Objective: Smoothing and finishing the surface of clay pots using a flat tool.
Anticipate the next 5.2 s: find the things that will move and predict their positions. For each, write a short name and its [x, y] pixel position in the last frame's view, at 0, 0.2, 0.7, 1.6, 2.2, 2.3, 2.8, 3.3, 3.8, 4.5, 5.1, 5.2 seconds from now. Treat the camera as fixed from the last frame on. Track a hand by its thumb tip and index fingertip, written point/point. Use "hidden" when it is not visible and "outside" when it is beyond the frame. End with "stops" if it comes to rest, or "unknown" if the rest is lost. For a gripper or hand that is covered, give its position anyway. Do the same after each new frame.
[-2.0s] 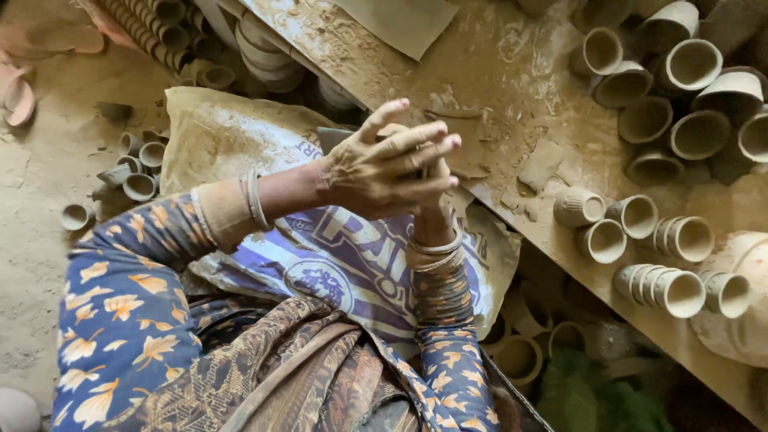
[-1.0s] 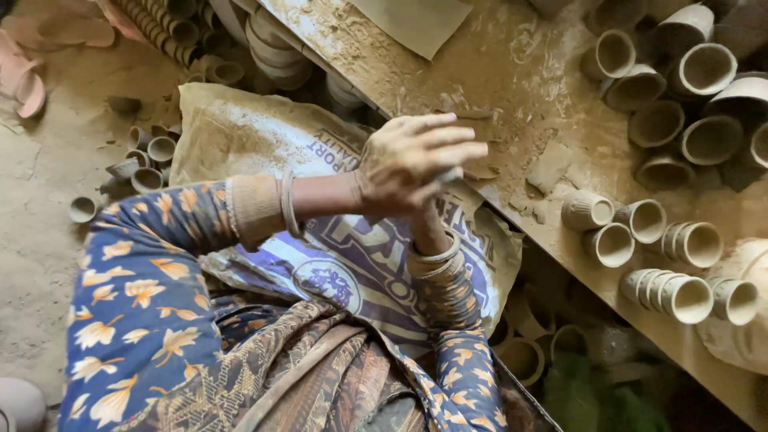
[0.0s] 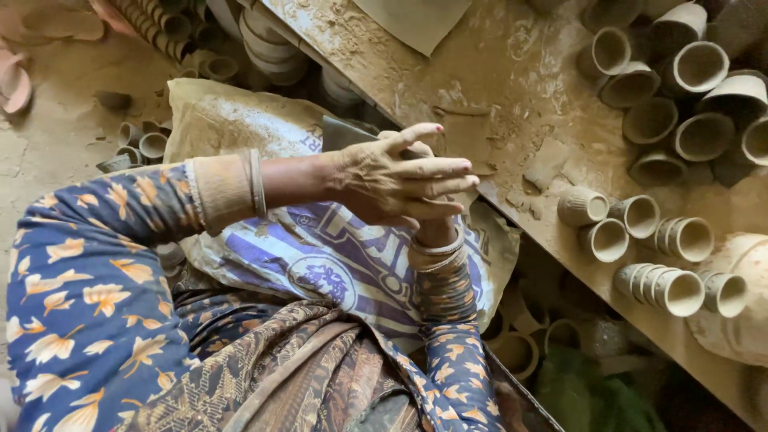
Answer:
small fluted clay cup: [406, 146] [413, 146] [368, 160] [442, 133] [404, 142] [398, 150] [454, 145] [505, 138] [480, 129] [459, 91] stops
small grey sandpaper piece: [343, 134] [341, 143] [334, 164] [358, 142] [383, 165] [376, 159] [400, 160] [422, 72] [434, 87] [435, 80] [446, 69] [442, 72]
left hand: [428, 210]/[465, 187] [418, 143]/[440, 118] [437, 196]/[460, 179] [414, 84]/[436, 41] [414, 69]/[437, 46] [403, 56]/[429, 43] [429, 60]/[458, 45] outside [439, 49]/[461, 37] [424, 45]/[470, 52] [436, 44]/[474, 44] [438, 43]/[476, 41]
right hand: [408, 130]/[404, 108] [409, 132]/[402, 108] [413, 129]/[402, 122] [466, 115]/[423, 97] [406, 137]/[397, 121] [406, 142]/[396, 125] [482, 133]/[437, 121] [546, 139]/[510, 104] [520, 124]/[494, 100] [447, 101]/[492, 74] [429, 91]/[497, 89] [434, 98]/[485, 89]

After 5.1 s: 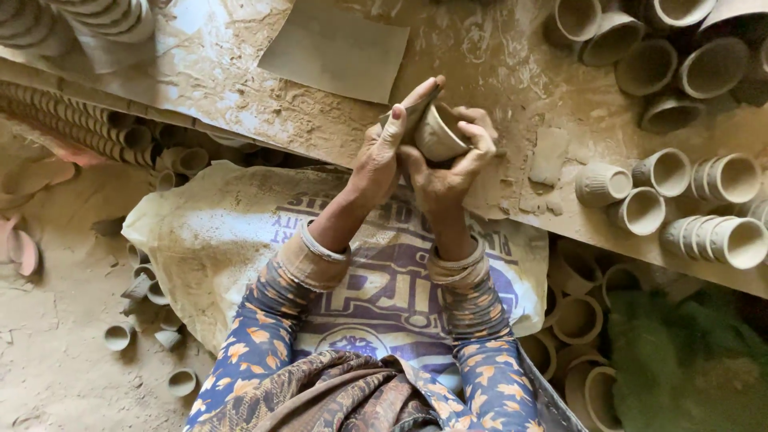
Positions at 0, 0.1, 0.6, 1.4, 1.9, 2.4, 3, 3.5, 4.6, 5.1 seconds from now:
small fluted clay cup: [440, 133] [437, 129] [453, 136] [447, 136] [534, 129] [492, 191] [542, 123] [536, 120] [460, 129] [452, 123]
small grey sandpaper piece: [412, 118] [409, 124] hidden hidden [381, 94] [415, 103] [405, 109] [429, 133] [407, 130] [405, 126]
left hand: [392, 105]/[431, 78] [394, 104]/[432, 76] [437, 139]/[448, 99] [433, 138]/[443, 98] [330, 70]/[362, 35] [360, 61]/[396, 32] [346, 67]/[385, 36] [400, 97]/[439, 79] [389, 107]/[423, 80] [379, 97]/[419, 74]
right hand: [404, 142]/[470, 120] [411, 140]/[459, 119] [433, 139]/[453, 140] [430, 146]/[443, 150] [513, 159]/[546, 124] [510, 189]/[490, 165] [569, 128]/[539, 93] [557, 132]/[516, 105] [433, 165]/[462, 131] [448, 157]/[458, 134]

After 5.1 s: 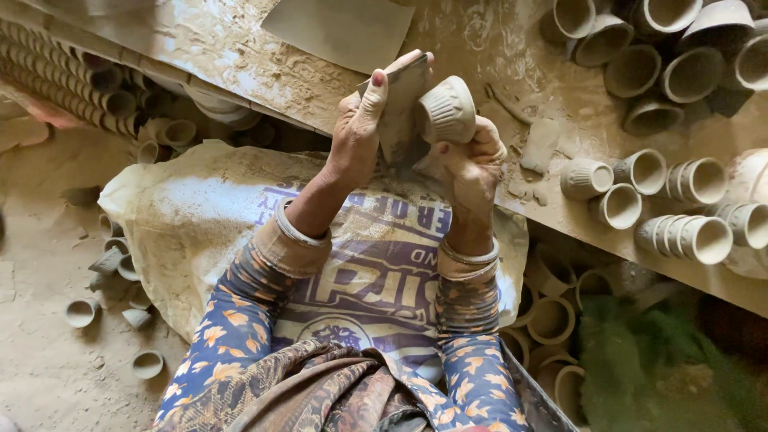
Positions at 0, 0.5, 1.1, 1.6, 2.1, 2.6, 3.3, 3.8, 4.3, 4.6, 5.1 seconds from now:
small fluted clay cup: [448, 110] [456, 92] [417, 130] [463, 116] [475, 139] [493, 139] [468, 160] [485, 148] [461, 154] [467, 160] [465, 166]
small grey sandpaper piece: [402, 108] [381, 113] [421, 85] [406, 112] [421, 128] [433, 142] [477, 108] [419, 110] [469, 141] [472, 140] [478, 139]
left hand: [378, 75]/[419, 56] [440, 132]/[444, 84] [409, 103]/[431, 58] [375, 82]/[414, 55] [429, 161]/[452, 108] [482, 181]/[497, 136] [467, 164]/[480, 114] [406, 116]/[422, 66] [455, 158]/[477, 113] [463, 165]/[482, 126] [466, 175]/[484, 137]
right hand: [442, 144]/[454, 122] [445, 141]/[448, 114] [417, 156]/[413, 146] [499, 134]/[484, 103] [470, 146]/[479, 120] [483, 139]/[463, 146] [488, 165]/[477, 166] [517, 134]/[502, 137] [499, 135]/[477, 147] [512, 150]/[476, 163] [508, 157]/[469, 173]

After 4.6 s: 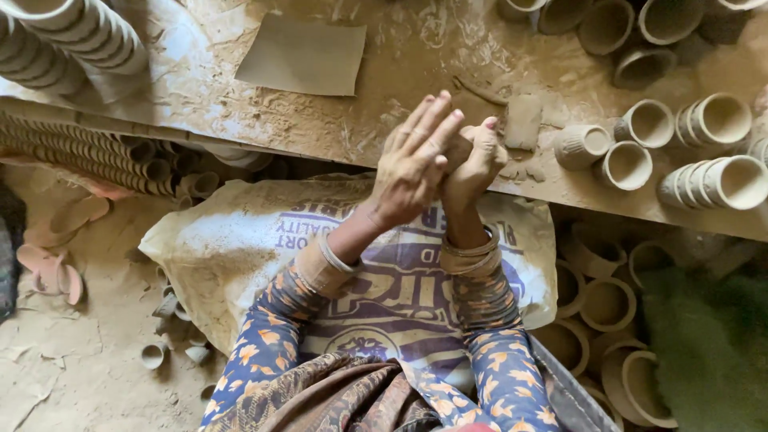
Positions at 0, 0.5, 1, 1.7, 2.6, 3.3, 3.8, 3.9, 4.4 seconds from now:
small fluted clay cup: [456, 150] [454, 156] [460, 161] [466, 147] [403, 135] [433, 123] [413, 135] [412, 134] [397, 144]
small grey sandpaper piece: [442, 129] [451, 127] [394, 109] [420, 146] [379, 115] [393, 140] [392, 111] [386, 110] [395, 103]
left hand: [440, 155]/[452, 113] [449, 165]/[457, 123] [393, 121]/[411, 84] [446, 168]/[450, 121] [362, 119]/[394, 78] [420, 151]/[431, 110] [392, 125]/[406, 94] [383, 120]/[402, 96] [395, 128]/[401, 87]
right hand: [498, 129]/[466, 151] [494, 137]/[462, 162] [536, 137]/[480, 159] [504, 120]/[476, 139] [407, 160]/[408, 145] [427, 142]/[423, 137] [422, 159]/[420, 150] [411, 163]/[412, 143] [400, 159]/[393, 146]

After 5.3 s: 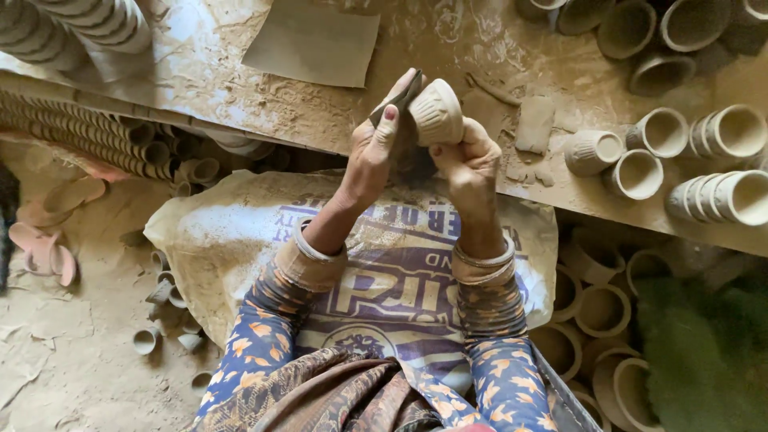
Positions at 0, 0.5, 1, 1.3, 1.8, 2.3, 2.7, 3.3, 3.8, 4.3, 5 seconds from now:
small fluted clay cup: [437, 113] [397, 130] [427, 116] [416, 110] [516, 129] [485, 142] [472, 149] [458, 150] [448, 148] [455, 147] [458, 145]
small grey sandpaper piece: [402, 114] [380, 96] [391, 118] [404, 152] [390, 130] [446, 138] [409, 156] [455, 164] [377, 133] [434, 151] [400, 146]
left hand: [384, 103]/[408, 73] [371, 121]/[417, 101] [367, 86]/[405, 80] [387, 97]/[414, 97] [369, 96]/[389, 93] [447, 142]/[450, 118] [475, 191]/[490, 160] [470, 190]/[481, 167] [436, 186]/[455, 170] [422, 165]/[443, 145] [447, 186]/[467, 164]
right hand: [436, 146]/[438, 125] [412, 149]/[401, 144] [451, 141]/[438, 102] [445, 119]/[448, 96] [547, 117]/[496, 109] [517, 123]/[478, 118] [508, 122]/[474, 124] [488, 129]/[462, 119] [468, 118]/[443, 124] [485, 117]/[456, 119] [477, 115]/[449, 119]

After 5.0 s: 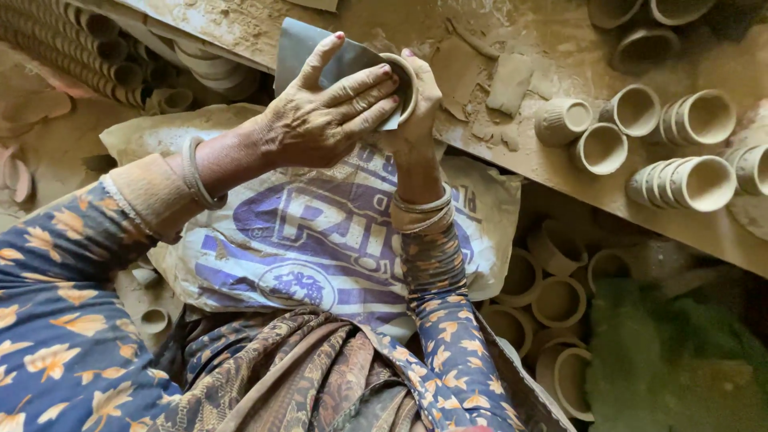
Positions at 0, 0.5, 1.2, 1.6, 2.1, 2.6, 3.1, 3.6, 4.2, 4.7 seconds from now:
small fluted clay cup: [397, 90] [367, 96] [368, 103] [361, 105] [345, 89] [376, 104] [370, 103] [368, 106] [426, 80] [434, 74]
small grey sandpaper piece: [319, 62] [333, 109] [343, 122] [297, 97] [334, 85] [337, 48] [301, 126] [310, 41] [299, 91] [343, 51]
left hand: [370, 120]/[392, 97] [359, 137]/[377, 114] [360, 142]/[371, 115] [346, 134]/[365, 118] [347, 120]/[355, 100] [332, 108]/[358, 99] [366, 130]/[372, 106] [325, 111]/[361, 106] [298, 78]/[312, 42] [322, 7]/outside
right hand: [420, 59]/[390, 58] [396, 65]/[360, 70] [390, 72]/[363, 68] [386, 66]/[353, 82] [365, 64]/[341, 69] [389, 61]/[358, 72] [401, 67]/[366, 76] [382, 65]/[357, 73] [465, 67]/[421, 55] [484, 63]/[437, 32]

